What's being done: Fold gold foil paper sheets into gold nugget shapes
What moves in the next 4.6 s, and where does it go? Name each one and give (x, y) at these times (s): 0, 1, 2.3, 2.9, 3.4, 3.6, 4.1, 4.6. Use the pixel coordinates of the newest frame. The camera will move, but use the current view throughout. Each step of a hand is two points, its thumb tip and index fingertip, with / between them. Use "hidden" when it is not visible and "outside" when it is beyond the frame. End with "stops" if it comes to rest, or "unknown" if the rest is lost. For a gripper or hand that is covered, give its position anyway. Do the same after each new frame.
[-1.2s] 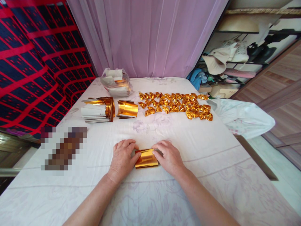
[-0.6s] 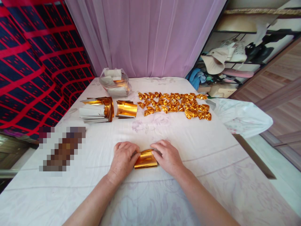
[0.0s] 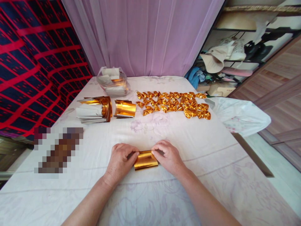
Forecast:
left hand: (137, 152)/(138, 154) (136, 151)/(138, 152) (139, 155)/(139, 151) (140, 160)/(139, 150) (140, 161)/(139, 149) (140, 160)/(139, 149) (137, 153)/(139, 149) (137, 156)/(139, 150)
right hand: (154, 150)/(152, 153) (156, 149)/(153, 151) (152, 152)/(150, 150) (148, 158)/(149, 151) (146, 162)/(148, 150) (147, 159)/(148, 149) (146, 146)/(150, 147) (145, 161)/(150, 149)

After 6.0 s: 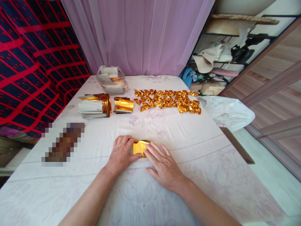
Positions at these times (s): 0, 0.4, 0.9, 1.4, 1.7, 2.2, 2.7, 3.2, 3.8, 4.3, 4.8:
gold foil paper sheet: (141, 149) (142, 149) (142, 149) (141, 150) (142, 149) (143, 150) (145, 139) stops
left hand: (140, 153)/(138, 143) (142, 154)/(138, 143) (139, 155)/(138, 143) (135, 156)/(137, 143) (135, 157)/(137, 143) (134, 156)/(138, 144) (139, 150)/(141, 141) (140, 144)/(143, 144) (137, 145)/(141, 143) stops
right hand: (148, 167)/(143, 152) (150, 172)/(146, 157) (150, 172)/(145, 157) (146, 159)/(144, 150) (149, 144)/(148, 143) (150, 142)/(147, 141) (149, 132)/(148, 133) (150, 132)/(147, 134) (146, 144)/(143, 140) (147, 143)/(144, 136) (144, 146)/(145, 136)

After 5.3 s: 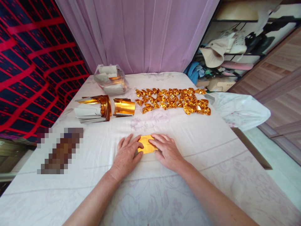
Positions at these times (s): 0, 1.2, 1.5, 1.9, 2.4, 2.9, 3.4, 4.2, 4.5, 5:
right hand: (157, 151)/(149, 142) (159, 151)/(148, 142) (160, 151)/(148, 142) (161, 151)/(151, 145) (155, 154)/(152, 148) (155, 148)/(152, 148) (155, 147)/(155, 148) (155, 144)/(156, 147) stops

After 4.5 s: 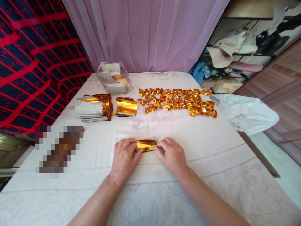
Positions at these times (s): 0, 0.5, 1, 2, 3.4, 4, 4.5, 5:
left hand: (139, 149)/(139, 152) (140, 149)/(141, 148) (148, 160)/(152, 154) (146, 162)/(150, 153) (149, 163)/(148, 151) (150, 162)/(149, 151) (151, 162)/(151, 151) (147, 166)/(145, 153)

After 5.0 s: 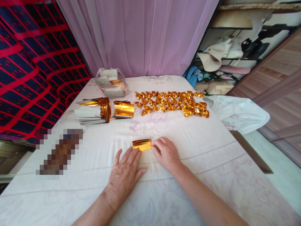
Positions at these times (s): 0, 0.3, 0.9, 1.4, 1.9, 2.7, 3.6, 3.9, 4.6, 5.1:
gold foil paper sheet: (142, 145) (142, 145) (142, 146) (147, 144) (146, 143) (146, 144) (147, 147) (148, 144) (149, 152) (150, 150)
left hand: (144, 165)/(142, 153) (138, 165)/(137, 153) (138, 164)/(138, 153) (132, 157)/(137, 153) (140, 144)/(136, 139) (140, 144)/(135, 140) (140, 146)/(138, 144) (139, 147)/(139, 147) (137, 145)/(137, 144) (146, 154)/(149, 151)
right hand: (154, 146)/(152, 147) (154, 146)/(152, 147) (148, 162)/(143, 150) (155, 159)/(151, 148) (153, 157)/(149, 148) (158, 142)/(155, 140) (157, 146)/(154, 143) (161, 146)/(155, 146) (157, 146)/(154, 143) (159, 144)/(156, 140)

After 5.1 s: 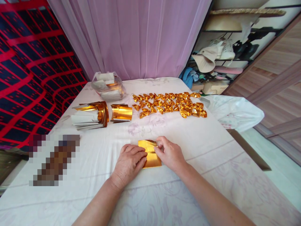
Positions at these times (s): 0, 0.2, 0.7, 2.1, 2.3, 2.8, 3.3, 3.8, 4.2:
gold foil paper sheet: (150, 154) (149, 154) (149, 155) (147, 147) stops
left hand: (145, 158)/(148, 155) (144, 158)/(147, 156) (141, 162)/(145, 156) (141, 162)/(142, 148) (141, 161)/(144, 149) (153, 172)/(152, 157) stops
right hand: (158, 147)/(156, 143) (158, 147)/(157, 148) (155, 148)/(153, 150) (154, 150)/(155, 152) (154, 149)/(155, 152) (154, 148)/(155, 152) stops

